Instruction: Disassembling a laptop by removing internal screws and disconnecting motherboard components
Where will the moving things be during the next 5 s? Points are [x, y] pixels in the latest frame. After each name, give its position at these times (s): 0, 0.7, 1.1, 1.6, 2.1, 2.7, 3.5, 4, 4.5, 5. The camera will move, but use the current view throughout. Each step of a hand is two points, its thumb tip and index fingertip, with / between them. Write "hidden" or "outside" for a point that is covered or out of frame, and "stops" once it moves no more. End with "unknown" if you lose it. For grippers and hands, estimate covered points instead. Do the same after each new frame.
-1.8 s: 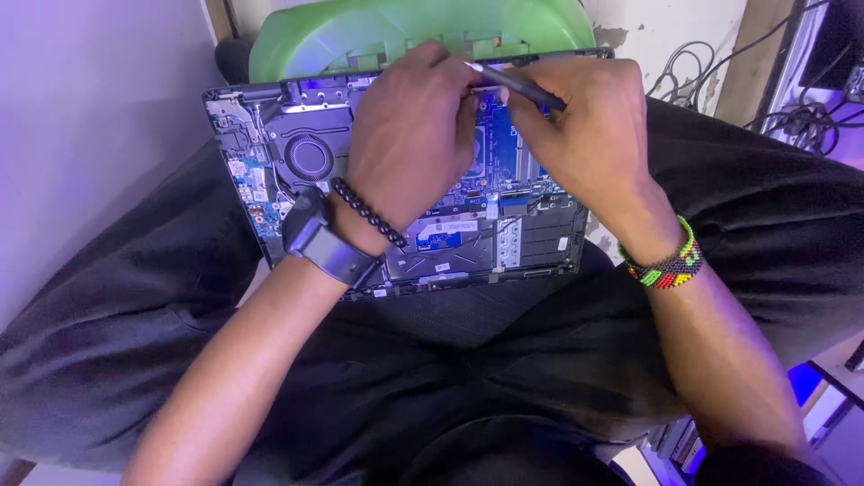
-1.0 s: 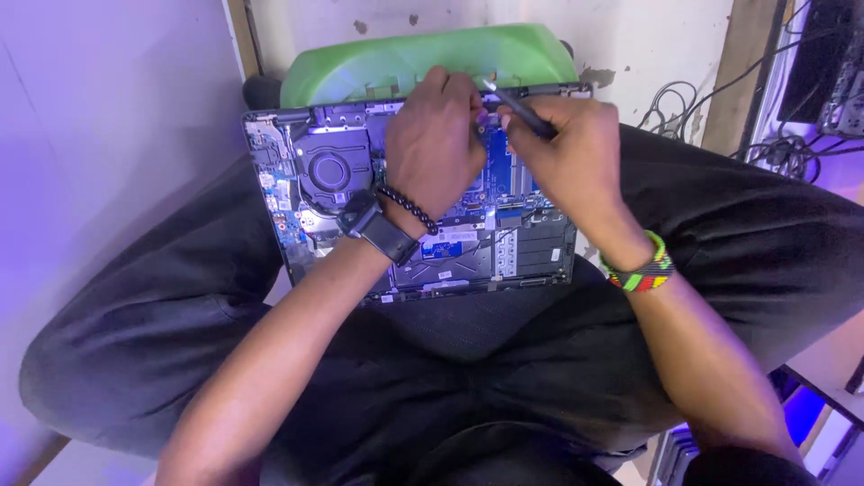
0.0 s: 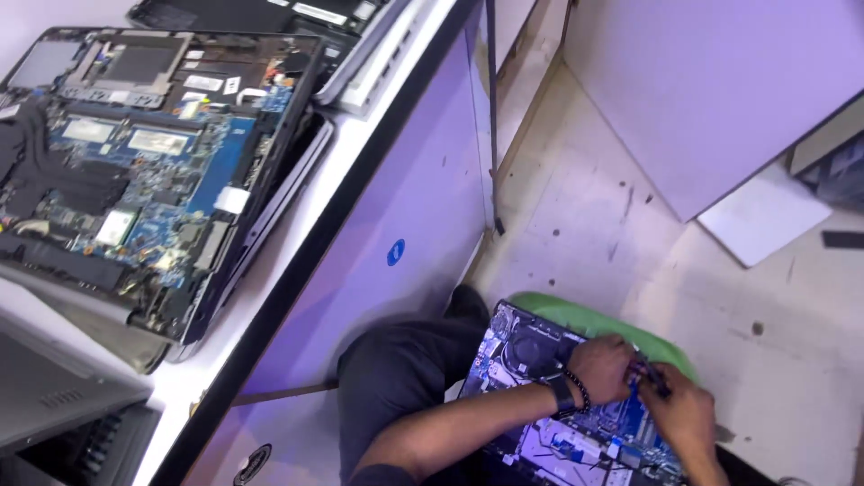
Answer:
black precision screwdriver: [655, 378] [645, 365] [639, 363] [643, 367] [646, 370] [643, 367] [642, 365] [643, 362] [659, 370] [658, 367]
left hand: [631, 379]/[626, 367] [628, 382]/[626, 366] [624, 381]/[625, 369] [629, 376]/[618, 366] [627, 373]/[620, 370] [626, 382]/[618, 365] [625, 380]/[619, 369] [622, 382]/[625, 372] [641, 381]/[650, 361] [640, 384]/[649, 373]
right hand: [642, 387]/[650, 369] [645, 376]/[648, 364] [643, 376]/[645, 359] [642, 377]/[649, 361] [640, 376]/[657, 376] [647, 381]/[653, 374] [648, 380]/[651, 374] [656, 383]/[650, 371] stops

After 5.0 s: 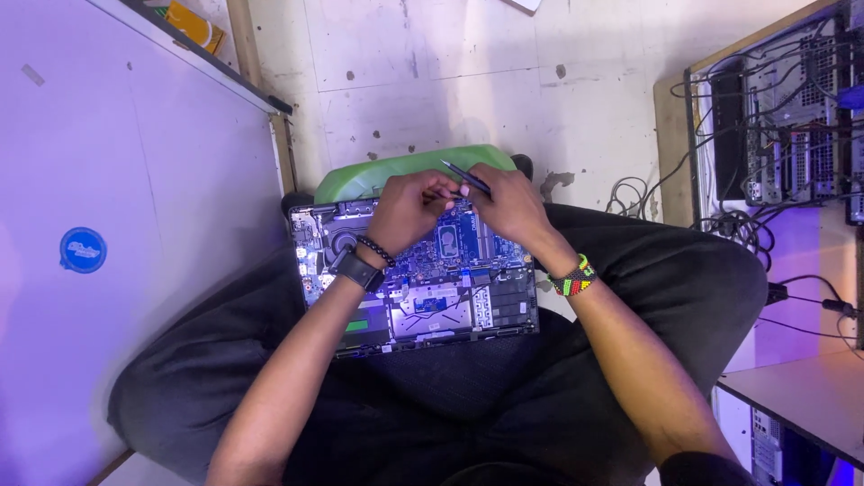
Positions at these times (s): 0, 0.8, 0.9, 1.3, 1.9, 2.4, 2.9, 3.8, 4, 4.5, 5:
black precision screwdriver: [467, 177] [569, 146] [589, 151] [605, 139] [565, 155] [516, 143] [470, 223] [406, 231] [416, 225] [409, 230] [392, 230]
left hand: [456, 205]/[458, 190] [448, 194]/[451, 187] [460, 198]/[453, 187] [454, 216]/[460, 190] [466, 296]/[466, 275] [452, 305]/[464, 283] [455, 296]/[459, 285] [387, 267]/[386, 245] [392, 278]/[393, 256] [346, 301]/[349, 276] [340, 280]/[350, 261]
right hand: [473, 191]/[472, 190] [546, 153]/[539, 144] [562, 153]/[561, 155] [544, 164]/[577, 98] [529, 162]/[545, 127] [516, 170]/[504, 137] [433, 226]/[445, 196] [394, 237]/[378, 228] [393, 230]/[384, 224] [391, 231]/[381, 223] [381, 242]/[375, 227]

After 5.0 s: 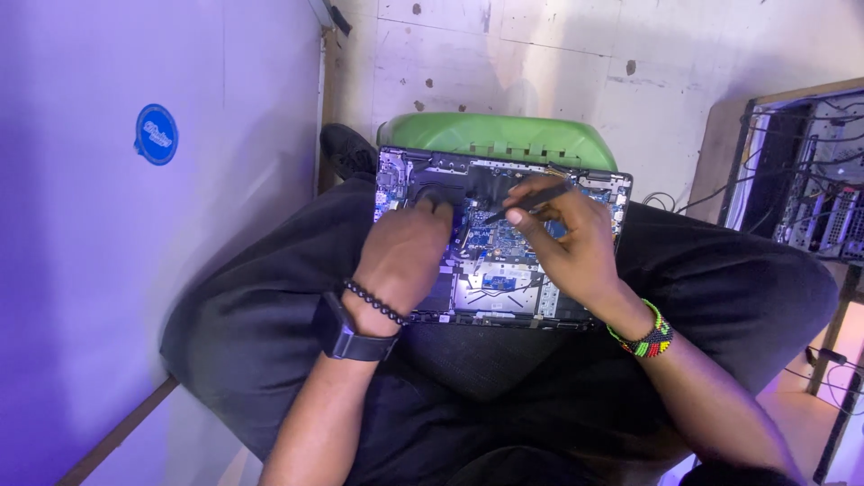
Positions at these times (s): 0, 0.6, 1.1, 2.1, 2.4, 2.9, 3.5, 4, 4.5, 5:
black precision screwdriver: [532, 201] [500, 194] [498, 194] [487, 211] [484, 211] hidden hidden hidden hidden hidden
left hand: [428, 239]/[439, 221] [426, 261]/[448, 231] [428, 261]/[450, 225] [427, 260]/[451, 222] [443, 233]/[453, 208] [480, 222]/[498, 205] [479, 229]/[485, 212] [502, 232]/[511, 213] [479, 227]/[497, 210] [511, 225]/[479, 207]
right hand: [513, 211]/[514, 193] [486, 199]/[488, 187] [486, 197]/[487, 189] [472, 209]/[471, 199] [471, 213]/[468, 204] [493, 210]/[485, 212] [492, 201]/[484, 200] [489, 202]/[481, 202] [491, 215]/[472, 182] [489, 210]/[482, 176]

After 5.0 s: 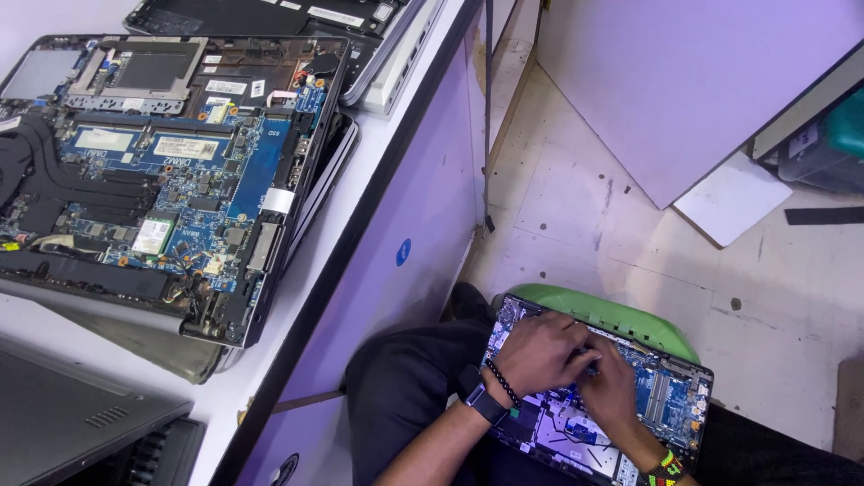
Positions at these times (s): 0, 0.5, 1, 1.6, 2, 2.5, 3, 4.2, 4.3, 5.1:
left hand: [598, 355]/[576, 342] [556, 362]/[600, 353] [588, 350]/[584, 331] [604, 355]/[607, 324] [585, 357]/[601, 352] [598, 350]/[582, 343] [623, 351]/[598, 336] [597, 343]/[566, 336] [605, 348]/[572, 335] [597, 339]/[574, 336]
right hand: [582, 367]/[580, 338] [589, 363]/[577, 352] [575, 366]/[573, 332] [584, 364]/[578, 361] [581, 362]/[566, 352] [574, 364]/[575, 330] [587, 338]/[588, 354] [585, 342]/[577, 345] [592, 351]/[581, 349] [580, 349]/[581, 340]

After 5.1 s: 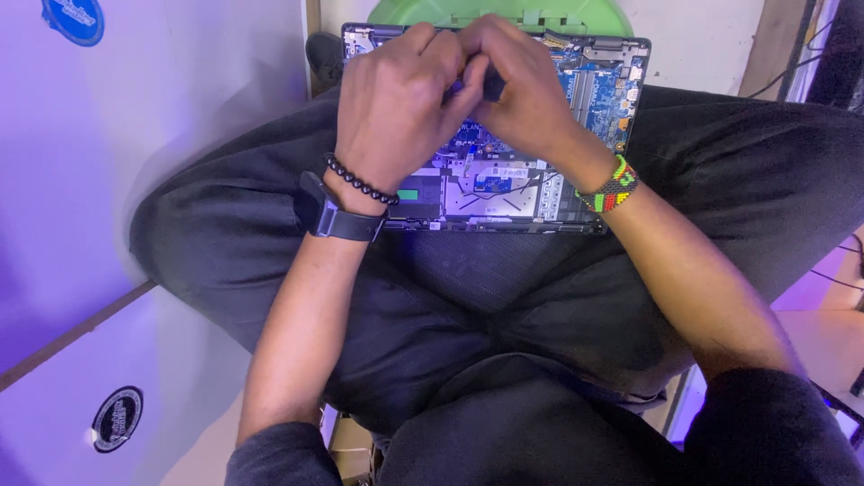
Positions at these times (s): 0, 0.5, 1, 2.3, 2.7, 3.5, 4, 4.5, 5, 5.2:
black precision screwdriver: hidden hidden hidden hidden hidden hidden hidden [484, 29] [498, 11] [498, 18]
left hand: [482, 59]/[447, 67] [476, 96]/[490, 60] [473, 68]/[439, 72] [509, 67]/[432, 69] [449, 72]/[470, 61] [476, 56]/[476, 17] [500, 71]/[434, 55] [440, 89]/[435, 78] [440, 88]/[444, 88] [440, 91]/[442, 82]
right hand: [466, 84]/[462, 69] [478, 84]/[462, 90] [457, 81]/[460, 61] [477, 63]/[457, 71] [465, 75]/[453, 82] [465, 58]/[476, 70] [469, 57]/[475, 71] [473, 39]/[468, 30] [467, 40]/[485, 36] [481, 40]/[482, 19]

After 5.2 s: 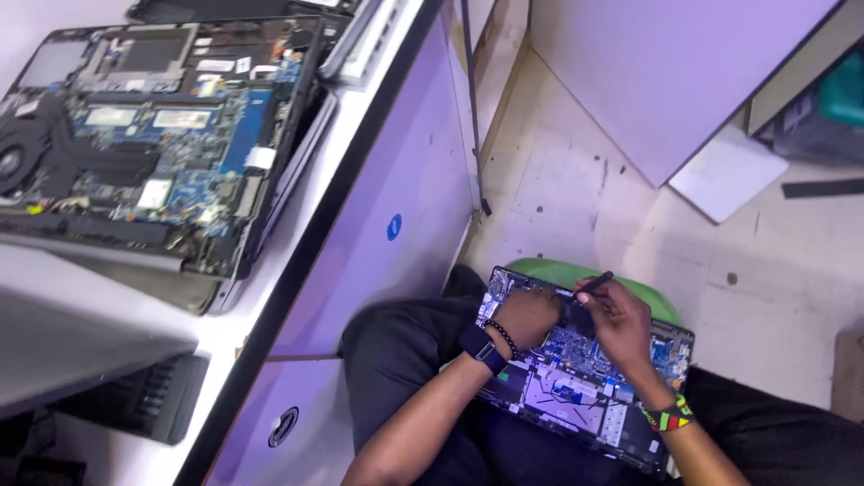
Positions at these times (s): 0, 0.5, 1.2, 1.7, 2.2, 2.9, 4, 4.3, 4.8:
black precision screwdriver: [591, 286] [592, 302] [570, 313] outside outside [567, 352] [582, 325] [569, 324] [578, 319]
left hand: [547, 316]/[549, 312] [559, 316]/[560, 306] [541, 325]/[553, 295] [516, 264]/[531, 261] [510, 265]/[524, 259] [516, 299]/[512, 288] [497, 356]/[501, 321] [515, 356]/[511, 338] [511, 355]/[509, 343]
right hand: [580, 294]/[582, 284] [568, 307]/[568, 303] [575, 321]/[566, 308] [346, 445]/[346, 437] outside [529, 354]/[518, 338] [561, 322]/[561, 307] [549, 319]/[545, 307] [557, 316]/[552, 303]

